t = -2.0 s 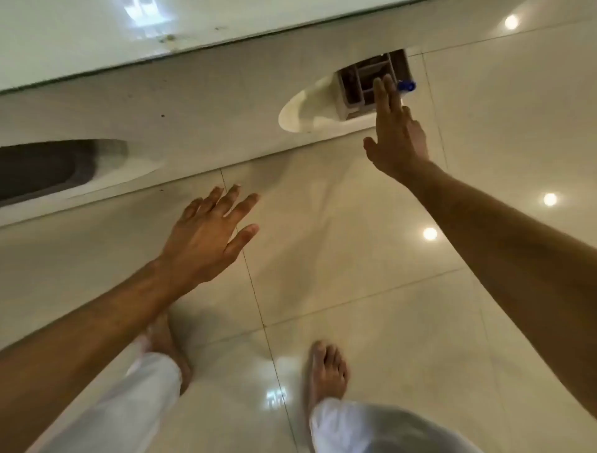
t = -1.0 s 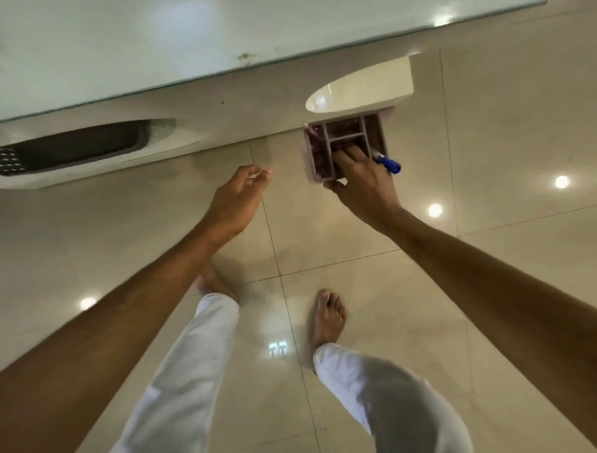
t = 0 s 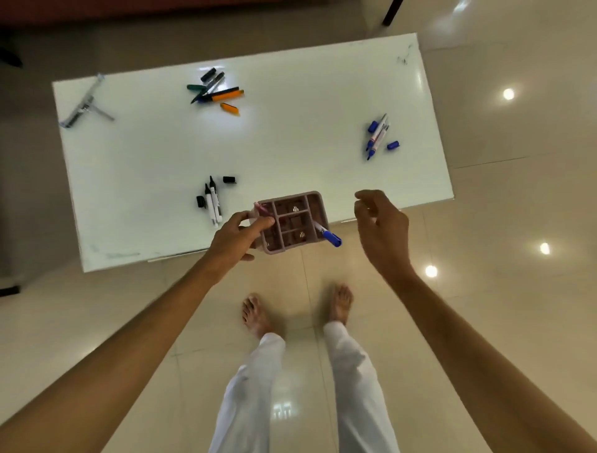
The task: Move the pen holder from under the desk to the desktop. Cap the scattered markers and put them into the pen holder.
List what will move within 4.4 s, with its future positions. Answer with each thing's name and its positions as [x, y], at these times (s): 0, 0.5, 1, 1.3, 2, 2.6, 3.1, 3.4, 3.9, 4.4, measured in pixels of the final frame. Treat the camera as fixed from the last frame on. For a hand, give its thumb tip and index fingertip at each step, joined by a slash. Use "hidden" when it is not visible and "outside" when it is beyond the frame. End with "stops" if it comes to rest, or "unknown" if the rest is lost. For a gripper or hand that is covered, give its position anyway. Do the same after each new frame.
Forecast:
mauve compartment pen holder: [291, 222] [321, 187] [332, 164] stops
white marker with blue tip: [377, 143] [377, 143] [377, 143] [377, 143] [377, 143] [377, 143] [382, 146] [395, 119] [313, 102] [301, 104]
blue marker cap: [393, 145] [393, 145] [393, 145] [393, 145] [396, 151] [319, 109] [226, 138] [224, 154] [268, 130] [261, 116]
white marker with blue cap: [328, 235] [348, 203] [347, 183] [351, 179] stops
left hand: [270, 217]/[260, 213] [307, 174]/[303, 176] [314, 147]/[307, 142] [393, 136]/[385, 131] [392, 151]/[392, 147] [321, 112]/[320, 103] [226, 139]/[223, 132] [226, 152]/[224, 149] [262, 128]/[265, 122] [252, 117]/[257, 110]
right hand: [360, 204]/[360, 192] [350, 184]/[342, 179] [385, 170]/[376, 167] [437, 194]/[428, 189] [455, 204]/[446, 202] [384, 131]/[385, 139] [377, 147]/[384, 153] [389, 120]/[388, 126] [307, 99]/[309, 99] [293, 101]/[295, 99]

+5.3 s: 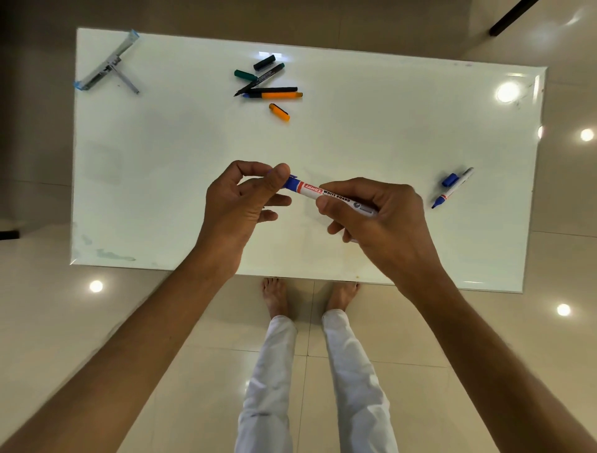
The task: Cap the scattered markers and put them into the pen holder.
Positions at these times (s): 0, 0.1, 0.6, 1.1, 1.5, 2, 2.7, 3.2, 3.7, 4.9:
white marker with blue tip: [331, 197] [323, 198] [318, 196] [381, 219] [503, 243] [516, 242] [421, 234] [414, 220] stops
blue marker cap: [290, 182] [282, 177] [289, 177] [368, 190] [511, 209] [561, 246] [432, 230] [421, 215] stops
white marker with blue tip: [452, 188] [452, 188] [452, 188] [452, 188] [452, 188] [452, 188] [452, 188] [452, 188] [450, 198] [524, 225]
white marker with blue cap: [406, 250] [406, 250] [406, 250] [406, 250] [406, 250] [418, 242] [436, 215] stops
left hand: [279, 166]/[273, 171] [265, 161]/[271, 171] [232, 160]/[284, 174] [323, 158]/[354, 173] [392, 269]/[398, 237] [404, 245]/[412, 229] [426, 198]/[420, 190] [396, 174]/[391, 174] [402, 163]/[396, 164] [458, 181]/[460, 176]
right hand: [328, 196]/[325, 188] [323, 199]/[318, 192] [327, 198]/[323, 197] [384, 223]/[379, 230] [507, 242]/[498, 244] [514, 241]/[512, 236] [429, 230]/[431, 226] [495, 202]/[489, 204] [459, 180]/[464, 196] [547, 238]/[532, 233]

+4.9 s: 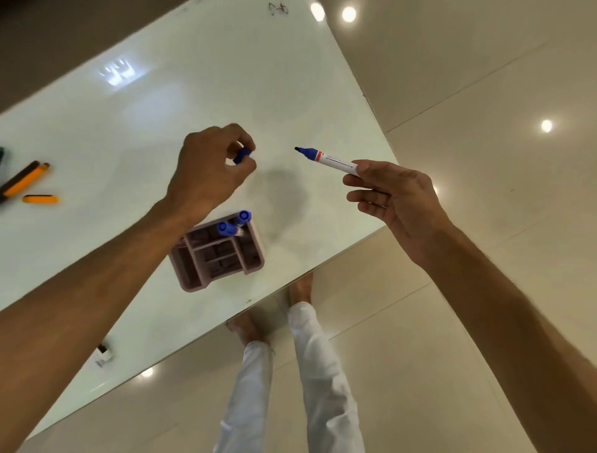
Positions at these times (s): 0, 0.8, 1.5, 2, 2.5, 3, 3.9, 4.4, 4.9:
white marker with blue tip: [340, 164] [102, 263] [111, 325] [160, 316] [269, 232] [241, 245] stops
blue marker cap: [242, 155] [23, 298] [58, 330] [119, 314] [283, 222] [251, 237] stops
left hand: [248, 159]/[250, 151] [34, 302]/[35, 285] [22, 317]/[66, 326] [77, 301]/[123, 298] outside/[64, 273] outside/[48, 285] outside [25, 392]/[31, 385] [57, 356]/[50, 340]
right hand: [365, 170]/[354, 168] [111, 266]/[111, 258] [86, 353]/[115, 342] [139, 339]/[163, 333] [249, 243]/[256, 241] [241, 243]/[250, 222] [77, 363]/[91, 359] [59, 361]/[71, 340] [61, 348]/[88, 339]

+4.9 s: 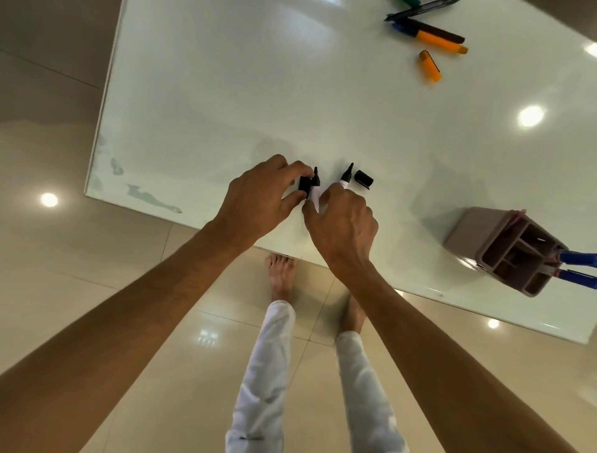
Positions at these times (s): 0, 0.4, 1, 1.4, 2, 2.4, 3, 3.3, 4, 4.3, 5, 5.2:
white marker with black tip: [315, 194] [335, 181] [428, 208] [476, 242] [463, 259] [490, 266] [568, 281] outside outside outside [590, 284] [569, 279]
black marker cap: [304, 185] [279, 183] [286, 173] [410, 211] [413, 233] [450, 239] [535, 246] outside outside [590, 265] [553, 247] [531, 243]
left hand: [305, 189]/[307, 169] [279, 190]/[272, 171] [294, 175]/[294, 174] [421, 197]/[418, 213] [424, 206]/[431, 244] [457, 217]/[461, 247] [564, 227]/[551, 255] outside outside outside [565, 221]/[568, 249] [555, 222]/[528, 246]
right hand: [316, 187]/[327, 200] [333, 179]/[346, 189] [437, 215]/[431, 211] [484, 246]/[476, 222] [474, 260]/[458, 244] [507, 265]/[485, 258] outside/[563, 277] outside outside outside outside/[583, 271] [591, 275]/[556, 273]

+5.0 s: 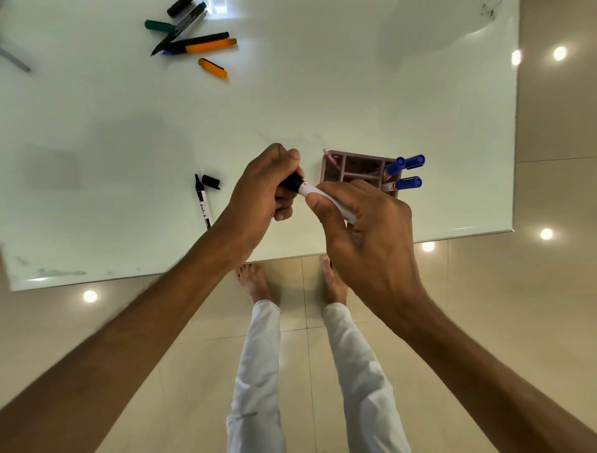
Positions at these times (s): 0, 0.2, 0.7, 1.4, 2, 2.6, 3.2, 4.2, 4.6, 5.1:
white marker with black tip: [325, 199] [323, 200] [317, 206] [311, 194] [330, 192] [337, 214] [363, 220] [340, 204] [391, 164] [352, 162]
black marker cap: [292, 181] [288, 183] [192, 196] [242, 185] stops
black marker cap: [211, 181] [211, 181] [211, 181] [231, 181] [252, 180] [286, 187] [308, 199] [319, 187] [420, 155] [345, 152]
left hand: [292, 156]/[292, 180] [289, 160]/[288, 187] [191, 166]/[195, 191] [234, 199]/[237, 174] [256, 169]/[253, 163] [298, 201]/[300, 187] [322, 218]/[328, 201] [314, 162]/[332, 192] [211, 125]/[247, 147] [177, 162]/[199, 175]
right hand: [319, 190]/[315, 191] [313, 193]/[311, 199] [311, 201]/[310, 210] [304, 187]/[303, 196] [327, 187]/[323, 189] [331, 209]/[330, 205] [356, 218]/[354, 212] [339, 200]/[336, 202] [391, 159]/[396, 158] [359, 166]/[370, 134]

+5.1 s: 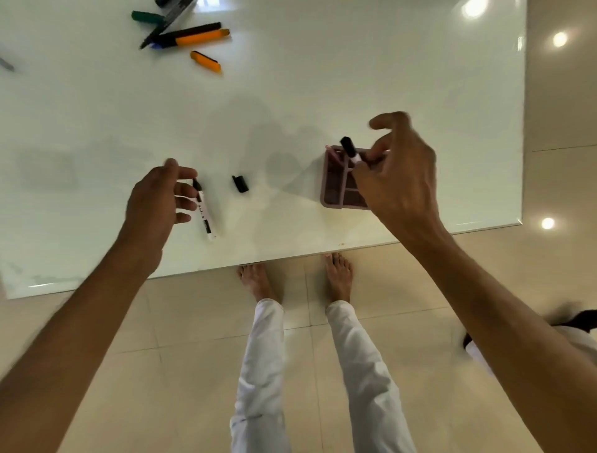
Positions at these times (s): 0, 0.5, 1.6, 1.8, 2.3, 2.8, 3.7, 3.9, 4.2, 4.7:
white marker with black tip and black label: [203, 209] [203, 209] [327, 193] [322, 204] [346, 239] [339, 235] [371, 164] [371, 164] hidden hidden
black marker cap: [240, 183] [240, 183] [263, 183] [268, 183] [313, 222] [315, 219] [364, 157] [364, 157] hidden hidden
left hand: [171, 162]/[196, 175] [150, 189]/[160, 189] [252, 179]/[243, 170] [263, 176]/[272, 188] [324, 211]/[318, 230] [317, 193]/[319, 225] [235, 165]/[262, 186] [227, 177]/[254, 195] [186, 174]/[214, 189] [103, 170]/[133, 181]
right hand: [364, 162]/[375, 127] [205, 214]/[223, 211] [335, 204]/[329, 214] [330, 212]/[324, 216] [360, 241]/[347, 241] [341, 233]/[343, 251] [403, 151]/[405, 138] [398, 159]/[406, 137] [343, 160]/[335, 155] [207, 88]/[210, 71]

